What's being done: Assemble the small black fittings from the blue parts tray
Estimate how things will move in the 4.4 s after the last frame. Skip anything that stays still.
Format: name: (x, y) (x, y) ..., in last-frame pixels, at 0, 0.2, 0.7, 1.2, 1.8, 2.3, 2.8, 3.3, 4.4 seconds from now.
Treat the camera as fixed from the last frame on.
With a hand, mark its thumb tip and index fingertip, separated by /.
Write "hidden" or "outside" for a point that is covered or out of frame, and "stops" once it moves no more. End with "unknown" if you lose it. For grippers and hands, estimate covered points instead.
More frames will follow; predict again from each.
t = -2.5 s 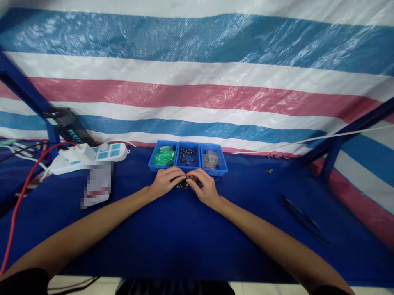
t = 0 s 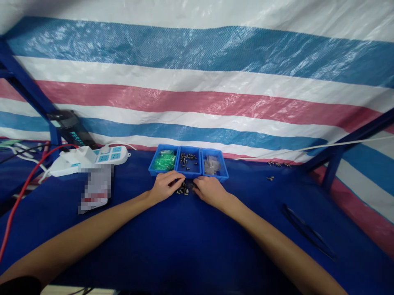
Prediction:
small clear plastic bag: (192, 187) (189, 176) (189, 183) stops
left hand: (183, 179)/(185, 178) (182, 178)/(185, 169) (184, 183)/(185, 184) (186, 184)/(185, 182) (184, 183)/(182, 186) (184, 183)/(184, 182) (185, 185)/(185, 185) (180, 180)/(184, 180) (179, 181)/(184, 181)
right hand: (195, 187)/(196, 186) (195, 177)/(193, 179) (192, 179)/(191, 181) (191, 183)/(190, 187) (190, 183)/(188, 182) (190, 183)/(187, 184) (191, 184)/(187, 184) (190, 183)/(188, 184) (194, 184)/(188, 183)

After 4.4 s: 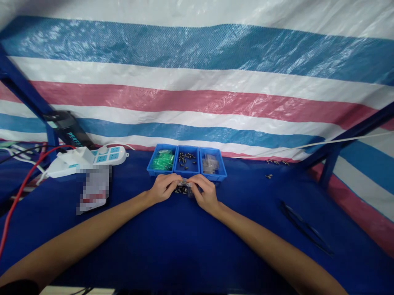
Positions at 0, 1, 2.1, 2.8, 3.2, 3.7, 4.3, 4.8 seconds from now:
small clear plastic bag: (185, 184) (172, 203) (185, 183) (187, 184) stops
right hand: (193, 183)/(186, 182) (176, 208)/(176, 209) (188, 181)/(187, 184) (193, 179)/(188, 180) (192, 179)/(189, 180) (191, 179)/(188, 176) (191, 178)/(189, 180) (191, 178)/(190, 181)

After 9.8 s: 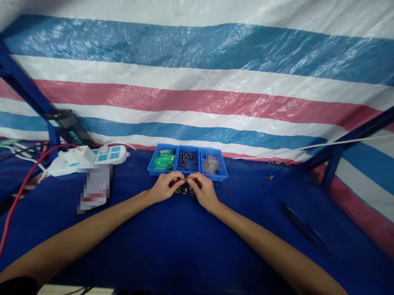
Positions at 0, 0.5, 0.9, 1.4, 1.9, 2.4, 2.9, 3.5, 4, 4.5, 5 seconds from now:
left hand: (183, 181)/(183, 177) (183, 182)/(183, 176) (183, 183)/(183, 178) (185, 186)/(184, 181) (185, 186)/(185, 181) (185, 187)/(185, 182) (185, 188)/(185, 185) (182, 185)/(184, 180) stops
right hand: (189, 180)/(187, 180) (188, 181)/(187, 182) (187, 182)/(189, 185) (188, 181)/(190, 185) (189, 180)/(190, 184) (188, 180)/(190, 186) (187, 180)/(192, 186) (188, 181)/(191, 189) (188, 181)/(187, 185) (189, 181)/(192, 190) (188, 181)/(192, 190)

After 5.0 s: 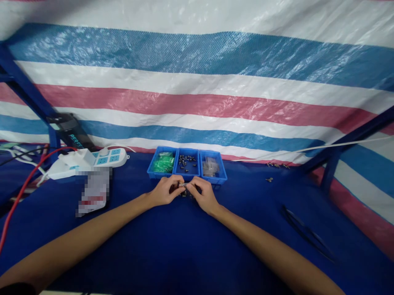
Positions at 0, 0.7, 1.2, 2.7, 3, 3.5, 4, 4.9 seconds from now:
small clear plastic bag: (185, 187) (187, 183) (188, 183) (185, 184) (185, 186) (204, 163) (211, 167) (211, 167)
left hand: (184, 189)/(183, 184) (182, 184)/(182, 179) (183, 184)/(184, 180) (181, 181)/(183, 181) (182, 182)/(183, 183) (181, 179)/(183, 174) (177, 177)/(178, 174) (180, 180)/(182, 178)
right hand: (188, 184)/(192, 192) (190, 181)/(190, 191) (191, 181)/(191, 191) (190, 183)/(189, 186) (189, 183)/(188, 187) (207, 161)/(208, 169) (191, 188)/(190, 188) (190, 187)/(190, 186)

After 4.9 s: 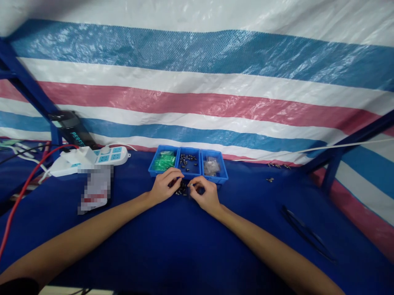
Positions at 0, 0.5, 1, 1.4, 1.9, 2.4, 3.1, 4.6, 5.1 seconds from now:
small black fitting: (188, 185) (188, 178) (187, 181) (188, 182) (187, 182) (188, 183) (188, 181) (187, 177) (186, 182)

